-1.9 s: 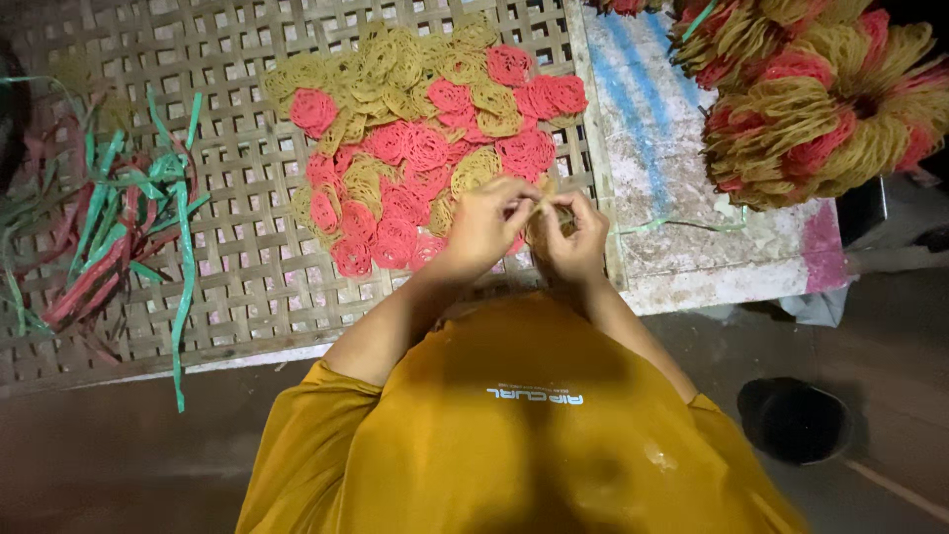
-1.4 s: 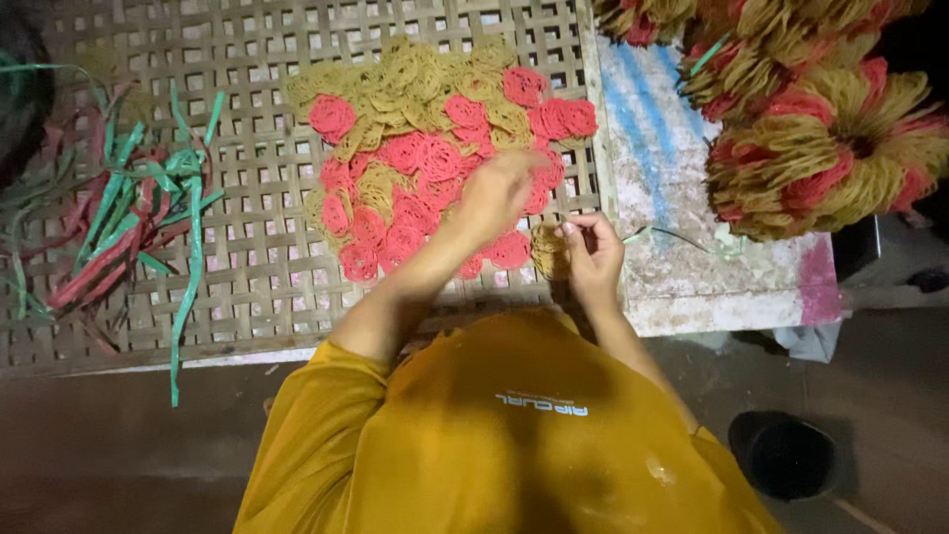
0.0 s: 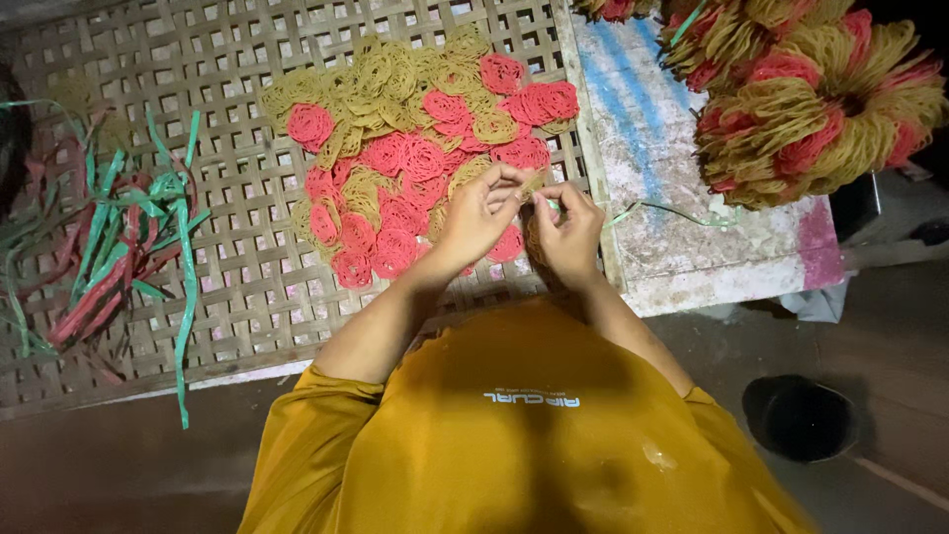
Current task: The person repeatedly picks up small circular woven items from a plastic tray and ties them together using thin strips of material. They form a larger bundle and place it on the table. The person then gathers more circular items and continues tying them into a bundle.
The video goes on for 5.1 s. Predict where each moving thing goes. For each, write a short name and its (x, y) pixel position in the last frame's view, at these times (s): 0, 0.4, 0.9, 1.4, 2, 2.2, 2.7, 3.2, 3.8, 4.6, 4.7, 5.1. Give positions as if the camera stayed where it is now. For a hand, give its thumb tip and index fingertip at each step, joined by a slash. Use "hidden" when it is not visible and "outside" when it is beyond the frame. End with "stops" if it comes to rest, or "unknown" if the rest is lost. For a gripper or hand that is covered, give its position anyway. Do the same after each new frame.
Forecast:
yellow woven disc: (531, 184) (549, 232) hidden hidden hidden hidden hidden hidden hidden hidden hidden hidden
yellow woven disc: (494, 123) (494, 123) (483, 113) (511, 170) (520, 180) (529, 185) (546, 226) hidden hidden hidden hidden hidden
red woven disc: hidden hidden hidden hidden hidden hidden hidden hidden (509, 194) (515, 197) (517, 194) (536, 206)
left hand: (516, 193)/(525, 183) (531, 206)/(545, 196) (489, 126)/(500, 99) (490, 175)/(509, 161) (510, 191)/(520, 172) (512, 199)/(528, 183) (533, 194)/(542, 179) (445, 180)/(463, 146) (488, 197)/(494, 178) (507, 206)/(518, 182) (507, 212)/(520, 185) (514, 199)/(524, 186)
right hand: (539, 196)/(543, 197) (576, 211)/(577, 193) (562, 204)/(564, 201) (535, 191)/(539, 189) (530, 202)/(535, 198) (533, 199)/(539, 196) (578, 221)/(568, 206) (559, 203)/(558, 199) (525, 205)/(529, 202) (526, 203)/(530, 199) (528, 202)/(532, 198) (557, 207)/(544, 194)

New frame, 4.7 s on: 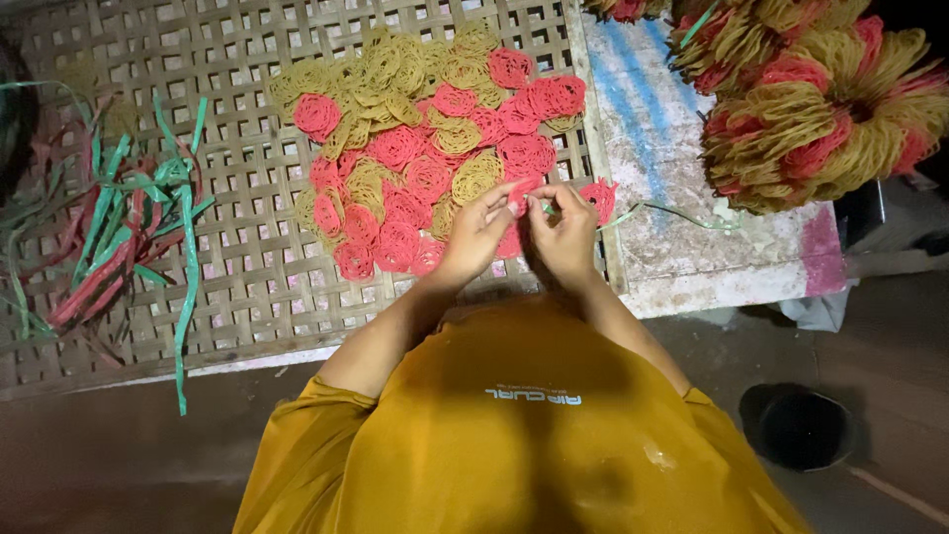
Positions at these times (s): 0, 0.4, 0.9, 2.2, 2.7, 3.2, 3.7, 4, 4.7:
green strip with threaded woven discs: (534, 237) (547, 241) (545, 235) (530, 243) (532, 239) (554, 237) (543, 235) (537, 234) (531, 232)
red woven disc: (522, 191) (540, 204) (540, 207) hidden hidden hidden hidden hidden hidden
red woven disc: hidden hidden hidden (512, 193) (522, 196) (549, 214) (537, 217) (534, 220) hidden
yellow woven disc: (457, 135) (457, 135) (457, 135) (457, 135) (457, 135) (457, 135) (456, 134) (475, 138) (508, 178)
left hand: (512, 208)/(525, 182) (519, 196)/(529, 183) (524, 195)/(532, 169) (494, 190)/(512, 171) (505, 209)/(524, 184) (548, 204)/(561, 188) (460, 153)/(462, 128) (460, 144)/(470, 135) (494, 191)/(498, 176)
right hand: (532, 199)/(537, 195) (561, 205)/(549, 192) (561, 204)/(562, 203) (517, 208)/(522, 207) (527, 210)/(531, 206) (586, 203)/(584, 181) (551, 201)/(545, 197) (533, 192)/(533, 186) (530, 190)/(533, 190)

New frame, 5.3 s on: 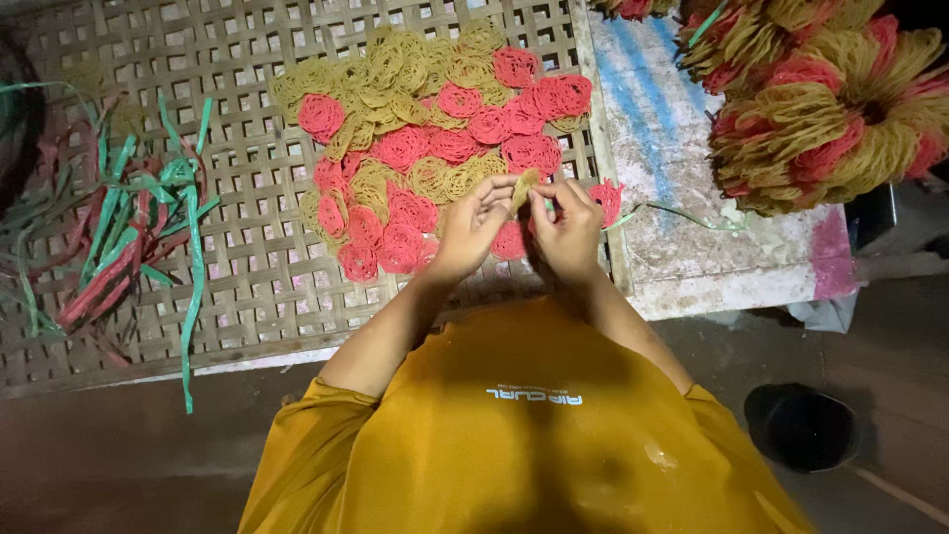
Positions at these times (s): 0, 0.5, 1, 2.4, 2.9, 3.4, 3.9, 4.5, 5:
green strip with threaded woven discs: (535, 237) (547, 240) (543, 232) (521, 237) (520, 238) (518, 234) (526, 227) (523, 224) (513, 225)
yellow woven disc: (523, 188) (541, 193) (538, 223) hidden hidden hidden hidden hidden hidden
yellow woven disc: hidden hidden hidden (497, 188) (507, 187) (515, 192) (519, 220) hidden hidden
left hand: (507, 203)/(518, 181) (529, 185)/(534, 175) (515, 193)/(525, 169) (484, 185)/(499, 162) (496, 186)/(511, 164) (499, 204)/(516, 188) (504, 193)/(508, 186) (445, 191)/(434, 160) (482, 195)/(486, 169)
right hand: (534, 193)/(537, 190) (560, 201)/(560, 193) (551, 191)/(551, 188) (515, 203)/(515, 198) (517, 209)/(517, 202) (521, 203)/(529, 187) (552, 216)/(539, 200) (537, 196)/(535, 184) (516, 194)/(520, 193)

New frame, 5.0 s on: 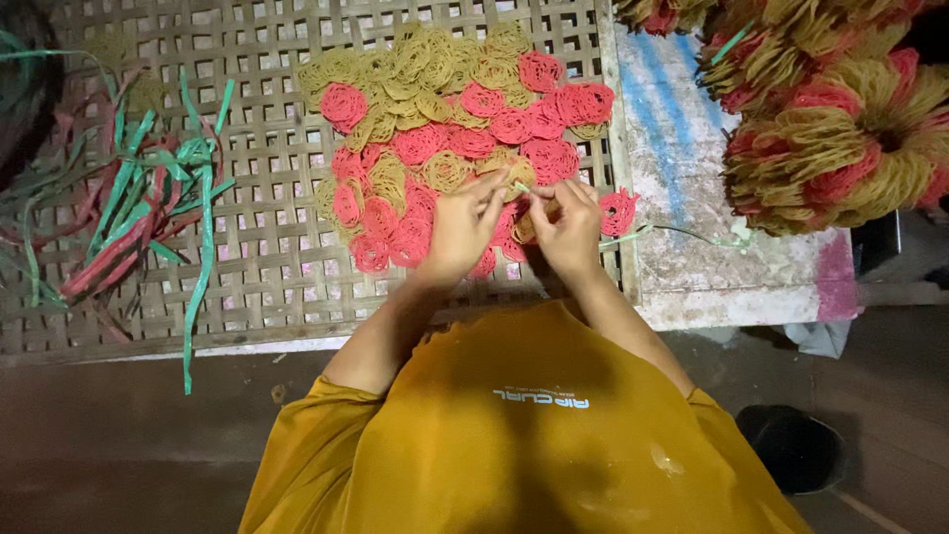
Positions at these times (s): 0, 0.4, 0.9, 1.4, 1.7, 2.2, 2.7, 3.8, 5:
yellow woven disc: (513, 177) (535, 207) hidden hidden hidden hidden hidden hidden hidden
yellow woven disc: (446, 172) (446, 172) (446, 172) (446, 172) (479, 173) (511, 183) (531, 191) (524, 217) hidden
left hand: (500, 194)/(506, 169) (517, 202)/(527, 189) (541, 196)/(539, 172) (449, 181)/(440, 151) (468, 169)/(477, 150) (506, 188)/(519, 166) (513, 197)/(530, 176) (520, 189)/(522, 178) (486, 204)/(497, 182)
right hand: (534, 196)/(538, 195) (543, 201)/(545, 178) (558, 211)/(559, 195) (550, 198)/(550, 197) (530, 203)/(534, 204) (529, 199)/(532, 200) (535, 197)/(541, 198) (538, 203)/(537, 189) (519, 205)/(522, 204)

